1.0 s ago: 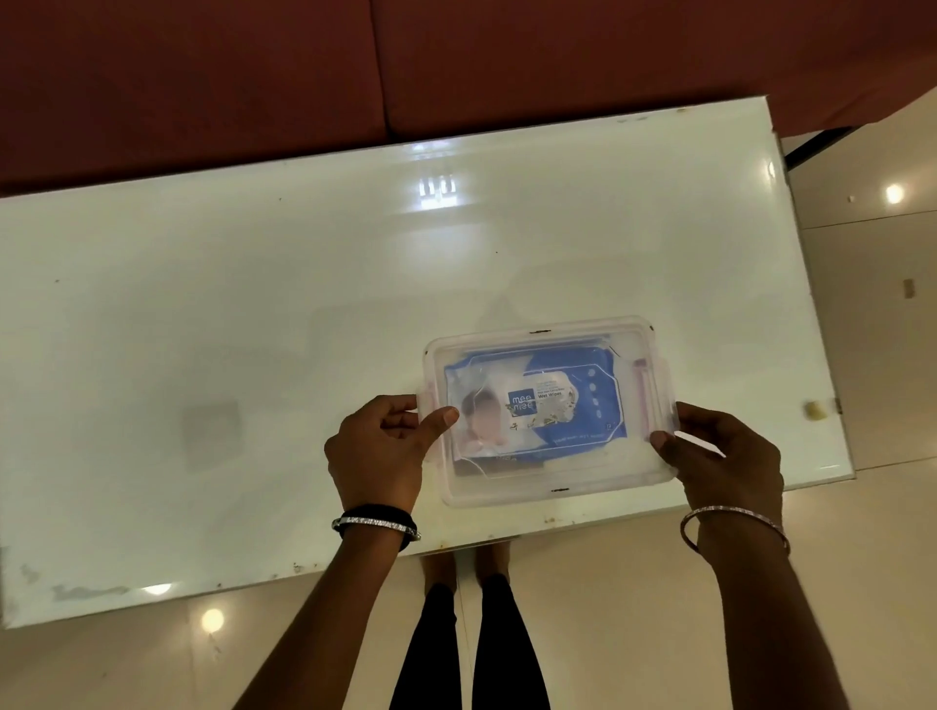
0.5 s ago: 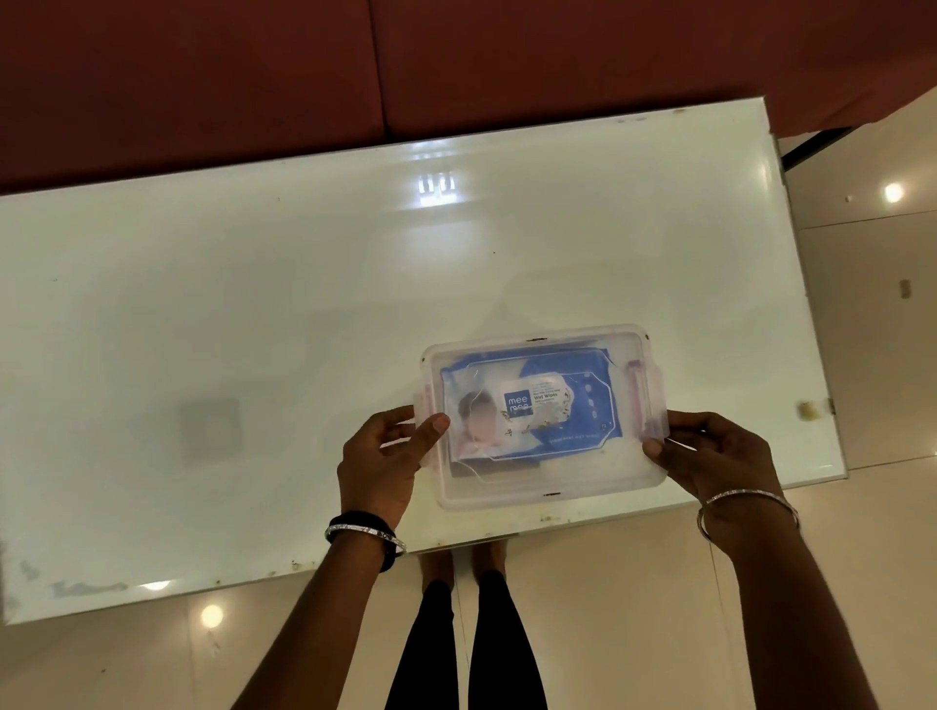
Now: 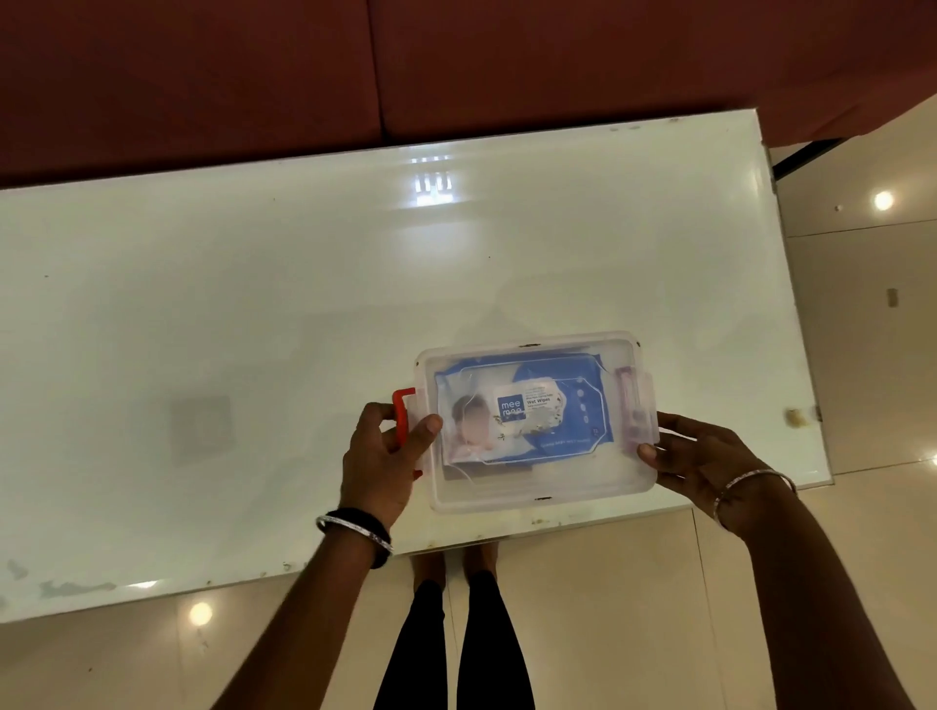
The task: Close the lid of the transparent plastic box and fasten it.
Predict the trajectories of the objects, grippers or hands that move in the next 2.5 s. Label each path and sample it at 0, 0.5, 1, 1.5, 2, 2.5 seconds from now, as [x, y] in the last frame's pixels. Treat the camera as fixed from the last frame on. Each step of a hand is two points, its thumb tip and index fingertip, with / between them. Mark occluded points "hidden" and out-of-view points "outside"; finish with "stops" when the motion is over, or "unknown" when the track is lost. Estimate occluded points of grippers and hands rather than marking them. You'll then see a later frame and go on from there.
transparent plastic box with red latches: [533, 425] [532, 424] [532, 422] [497, 401] [422, 313] [427, 315]
transparent plastic lid: [534, 420] [533, 421] [533, 419] [499, 398] [424, 309] [429, 313]
left hand: [435, 415]/[412, 415] [437, 415]/[407, 420] [436, 414]/[406, 422] [393, 398]/[371, 408] [311, 307]/[288, 318] [323, 308]/[295, 311]
right hand: [644, 456]/[636, 419] [640, 460]/[621, 426] [625, 449]/[643, 414] [600, 426]/[625, 387] [530, 329]/[554, 295] [527, 336]/[554, 299]

